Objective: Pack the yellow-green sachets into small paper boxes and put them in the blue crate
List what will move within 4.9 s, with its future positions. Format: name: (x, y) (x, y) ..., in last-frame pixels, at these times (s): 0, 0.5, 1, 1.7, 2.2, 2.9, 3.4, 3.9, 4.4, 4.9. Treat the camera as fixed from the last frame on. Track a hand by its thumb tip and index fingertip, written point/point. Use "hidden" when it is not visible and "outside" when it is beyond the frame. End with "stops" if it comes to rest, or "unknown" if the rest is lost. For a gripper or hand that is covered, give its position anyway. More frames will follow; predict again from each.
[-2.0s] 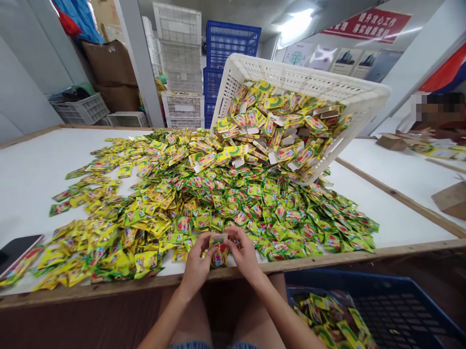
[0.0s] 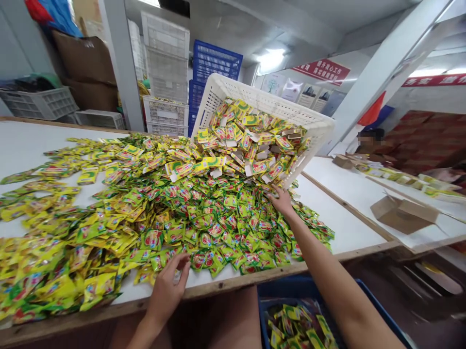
small yellow-green paper box: (270, 188) (234, 210) (131, 267) (115, 278) (151, 280) (154, 279) (160, 284) (168, 278) (174, 283) (177, 278)
bunch of yellow-green sachets: hidden hidden hidden (147, 262) (178, 248) (192, 252) (187, 260) (195, 258) (200, 251) (201, 254)
left hand: (189, 267)/(190, 257) (185, 263)/(189, 248) (143, 259)/(142, 250) (127, 271)/(127, 256) (159, 272)/(165, 262) (163, 270)/(172, 255) (168, 277)/(175, 266) (172, 269)/(179, 258) (183, 275)/(189, 266) (185, 270)/(190, 262)
right hand: (269, 191)/(275, 187) (231, 252)/(233, 230) (192, 267)/(188, 266) (157, 277)/(147, 262) (175, 255)/(176, 244) (194, 255)/(195, 249) (189, 265)/(187, 255) (190, 264)/(190, 251) (195, 257)/(197, 243) (194, 260)/(194, 257)

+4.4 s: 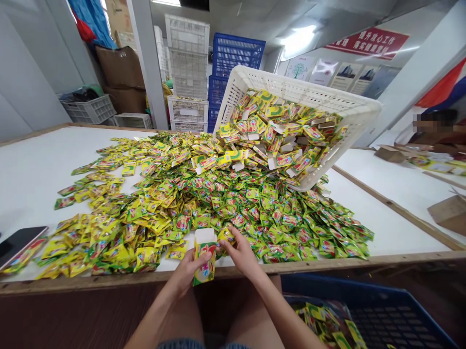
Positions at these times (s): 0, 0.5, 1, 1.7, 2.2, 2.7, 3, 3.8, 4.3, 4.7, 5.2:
small yellow-green paper box: (205, 259) (207, 256) (209, 243) (208, 245) (208, 245) (217, 248) (218, 247) (219, 250) (219, 249) (219, 253) (221, 249)
bunch of yellow-green sachets: (226, 236) (227, 237) (226, 219) (211, 229) hidden hidden hidden hidden hidden hidden hidden
left hand: (213, 253)/(216, 247) (214, 249)/(217, 244) (223, 246)/(221, 247) (220, 247)/(218, 249) (219, 246)/(218, 235) (216, 246)/(215, 238) (218, 244)/(222, 238) (216, 241)/(216, 236) (218, 239)/(219, 237) (218, 247)/(218, 243) (220, 253)/(216, 236)
right hand: (221, 240)/(223, 229) (221, 242)/(221, 240) (222, 224)/(221, 223) (210, 232)/(210, 224) (214, 238)/(213, 232) (224, 239)/(222, 241) (226, 239)/(222, 241) (227, 239)/(223, 235) (225, 237)/(222, 238) (226, 246)/(221, 244) (227, 249)/(223, 242)

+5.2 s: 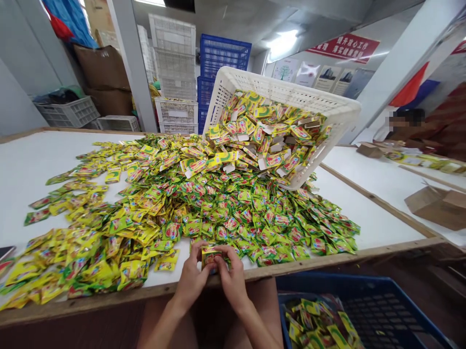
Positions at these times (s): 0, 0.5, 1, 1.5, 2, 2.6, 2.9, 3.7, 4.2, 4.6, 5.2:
small yellow-green paper box: (196, 168) (196, 168) (196, 168) (192, 164) (176, 255) (187, 262) (187, 260) (186, 250) (189, 252) stops
bunch of yellow-green sachets: hidden hidden hidden hidden hidden (182, 214) (183, 215) (238, 219) (230, 229) (224, 233) (221, 235)
left hand: (212, 262)/(208, 244) (217, 269)/(212, 244) (211, 264)/(212, 250) (208, 263)/(211, 253) (189, 252)/(186, 241) (196, 257)/(195, 249) (197, 256)/(195, 247) (200, 253)/(199, 241) (202, 253)/(201, 242) stops

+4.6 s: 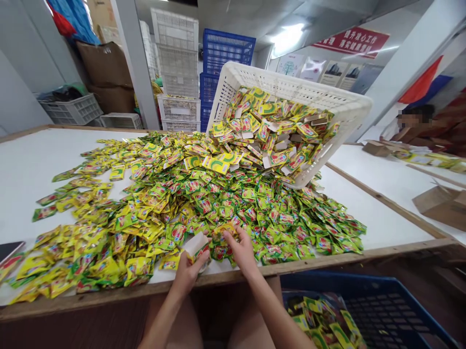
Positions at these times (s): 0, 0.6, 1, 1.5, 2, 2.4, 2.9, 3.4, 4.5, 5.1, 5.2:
small yellow-green paper box: (197, 248) (196, 248) (199, 249) (203, 245) (204, 250) (202, 251) (203, 251) (208, 254) (210, 256) (210, 255) (221, 255)
bunch of yellow-green sachets: (229, 231) (226, 233) (224, 236) (227, 229) (213, 237) (206, 242) hidden hidden hidden hidden hidden
left hand: (209, 252)/(208, 239) (207, 251)/(208, 238) (210, 252)/(212, 241) (215, 249)/(216, 248) (219, 254)/(219, 258) (218, 255)/(219, 258) (214, 252)/(211, 240) (210, 250)/(207, 243) (209, 245)/(210, 242) (213, 255)/(209, 238) (217, 258)/(208, 235)
right hand: (225, 233)/(224, 230) (225, 234)/(221, 230) (219, 237)/(218, 231) (224, 232)/(225, 224) (212, 246)/(211, 242) (207, 249)/(204, 248) (209, 245)/(208, 246) (219, 245)/(216, 242) (216, 243)/(214, 243) (219, 251)/(215, 245) (233, 253)/(230, 247)

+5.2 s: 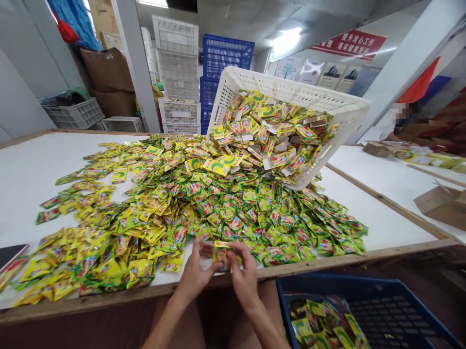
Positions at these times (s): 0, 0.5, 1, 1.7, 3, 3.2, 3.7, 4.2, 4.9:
small yellow-green paper box: (217, 167) (217, 167) (216, 166) (185, 246) (188, 245) (188, 246) (182, 248) (197, 249) (204, 253)
left hand: (218, 258)/(209, 235) (217, 256)/(219, 250) (210, 252)/(213, 248) (186, 242)/(185, 235) (191, 244)/(188, 237) (192, 243)/(189, 236) (187, 246)/(179, 236) (204, 248)/(203, 241) (208, 253)/(209, 244)
right hand: (234, 253)/(231, 247) (312, 253)/(310, 245) (220, 173)/(221, 163) unknown

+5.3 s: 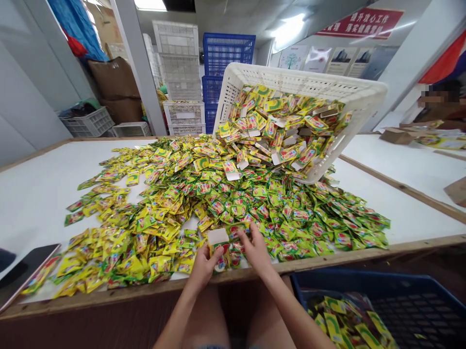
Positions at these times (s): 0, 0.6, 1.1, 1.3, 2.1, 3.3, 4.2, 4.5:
small yellow-green paper box: (219, 249) (221, 252) (221, 254) (221, 254) (220, 254) (220, 248) (228, 256) (228, 257)
bunch of yellow-green sachets: (237, 232) (225, 228) (222, 232) (221, 234) (221, 235) hidden hidden hidden
left hand: (223, 249)/(223, 240) (226, 251)/(225, 237) (224, 249)/(223, 234) (223, 249)/(223, 237) (221, 247)/(221, 232) (220, 246)/(211, 235) (226, 253)/(229, 249) (225, 249)/(226, 246)
right hand: (239, 231)/(239, 225) (230, 228)/(225, 224) (232, 236)/(225, 232) (226, 236)/(217, 229) (228, 227)/(226, 227) (228, 247)/(230, 238) (234, 249)/(229, 247) (232, 246)/(229, 245)

